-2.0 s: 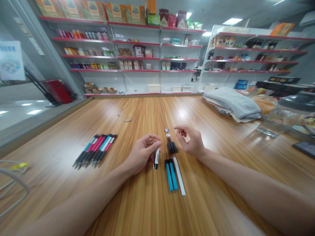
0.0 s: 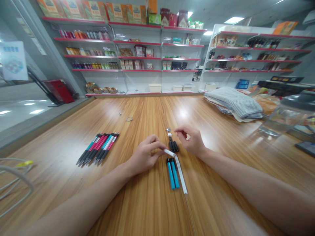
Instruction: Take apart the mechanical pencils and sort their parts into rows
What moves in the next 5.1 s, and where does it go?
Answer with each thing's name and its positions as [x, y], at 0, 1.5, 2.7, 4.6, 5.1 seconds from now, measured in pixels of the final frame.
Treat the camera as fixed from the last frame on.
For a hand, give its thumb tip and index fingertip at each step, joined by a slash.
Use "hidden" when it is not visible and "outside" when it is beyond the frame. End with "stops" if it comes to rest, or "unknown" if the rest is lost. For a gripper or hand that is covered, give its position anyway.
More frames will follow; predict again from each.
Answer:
white pen barrel: [168, 153] [162, 154] [163, 176] [167, 174] [167, 174]
left hand: [163, 150]/[166, 150] [161, 157]/[165, 154] [163, 158]/[164, 162] [155, 146]/[154, 150] [114, 140]/[106, 141]
right hand: [179, 134]/[175, 133] [180, 133]/[176, 133] [180, 133]/[176, 134] [181, 133]/[177, 134] [180, 141]/[177, 144]

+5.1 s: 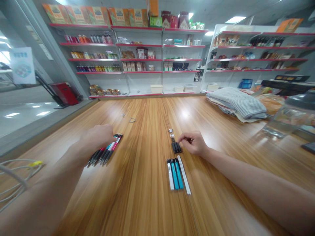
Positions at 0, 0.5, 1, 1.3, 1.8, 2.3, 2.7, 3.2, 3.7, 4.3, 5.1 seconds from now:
red pen: [114, 146] [139, 137] [159, 141] [162, 137] [163, 140] [161, 143] [161, 143] [164, 147] [163, 149] [162, 147] [165, 145]
black pen grip section: hidden hidden [174, 141] [174, 139] [174, 141] [174, 141] [173, 141] hidden hidden [166, 146] hidden
left hand: [118, 141]/[110, 141] [141, 137]/[138, 138] [159, 144]/[157, 140] [153, 138]/[152, 133] [157, 141]/[155, 140] [155, 141]/[153, 149] [155, 141]/[150, 152] [165, 148]/[162, 149] [164, 152]/[161, 156] [159, 149]/[158, 153] [158, 149]/[161, 150]
right hand: [183, 141]/[179, 144] [182, 139]/[177, 139] [175, 145]/[173, 143] [176, 141]/[180, 145] [178, 141]/[186, 147] [178, 141]/[184, 147] [177, 141]/[179, 144] [170, 146]/[178, 153] [169, 149]/[175, 152] [171, 145]/[177, 151] [171, 148]/[171, 150]

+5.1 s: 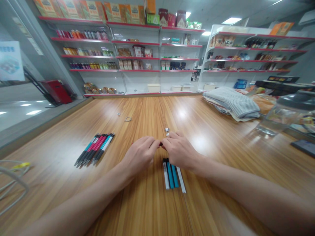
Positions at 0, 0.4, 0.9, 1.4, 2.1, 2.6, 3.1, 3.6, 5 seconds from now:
red pen: [160, 144] [158, 152] [156, 143] [156, 143] [156, 144] [157, 145] [158, 145] [158, 145] [152, 148]
left hand: [154, 148]/[157, 149] [159, 150]/[155, 161] [156, 145]/[157, 146] [157, 146]/[157, 146] [158, 147]/[157, 145] [159, 148]/[158, 147] [159, 147]/[156, 150] [159, 148]/[159, 145] [160, 146]/[157, 143]
right hand: [166, 147]/[167, 149] [166, 149]/[167, 152] [166, 142]/[168, 143] [165, 142]/[171, 145] [168, 141]/[173, 146] [168, 143]/[173, 147] [168, 144]/[170, 146] [167, 144]/[168, 145] [176, 126]/[173, 127]

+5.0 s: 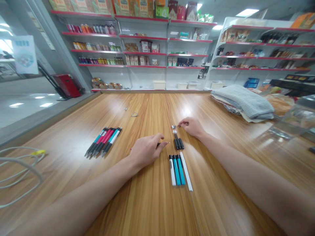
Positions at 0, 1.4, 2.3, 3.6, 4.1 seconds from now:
right hand: [182, 124]/[179, 125] [184, 127]/[177, 121] [179, 127]/[174, 120] [179, 126]/[174, 120] [183, 122]/[183, 116]

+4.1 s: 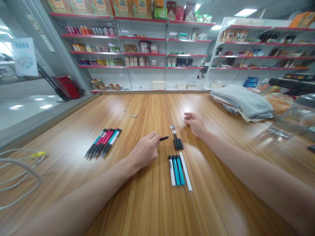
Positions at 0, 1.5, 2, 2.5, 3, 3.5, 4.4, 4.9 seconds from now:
red pen: [159, 140] [163, 144] [162, 143] [162, 143] [162, 143] [163, 142] [163, 143] [163, 145]
black pen grip section: [164, 138] [170, 143] [169, 141] [170, 142] [168, 141] [169, 141] [173, 138] [184, 137]
left hand: [160, 142]/[163, 141] [166, 146]/[167, 145] [166, 145]/[167, 145] [166, 145]/[167, 145] [165, 145]/[166, 144] [165, 146]/[166, 145] [165, 144]/[160, 149] [165, 145]/[160, 151]
right hand: [182, 122]/[182, 116] [176, 141]/[175, 131] [178, 140]/[175, 133] [176, 139]/[173, 132] [176, 141]/[173, 131] [176, 140]/[173, 129] [179, 140]/[173, 132] [186, 129]/[184, 126]

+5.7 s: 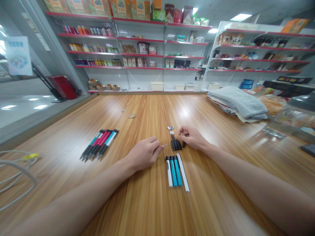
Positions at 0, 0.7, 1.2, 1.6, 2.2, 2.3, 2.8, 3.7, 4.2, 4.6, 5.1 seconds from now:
small metal spring: [166, 146] [166, 146] [166, 146] [166, 146] [166, 146] [166, 146] [172, 140] [179, 132] [177, 135] stops
right hand: [181, 138]/[180, 136] [183, 138]/[181, 140] [183, 139]/[180, 141] [183, 138]/[179, 138] [183, 139]/[176, 137] [183, 139]/[177, 137] [170, 149]/[167, 148] [182, 130]/[180, 131] [182, 134]/[177, 136] stops

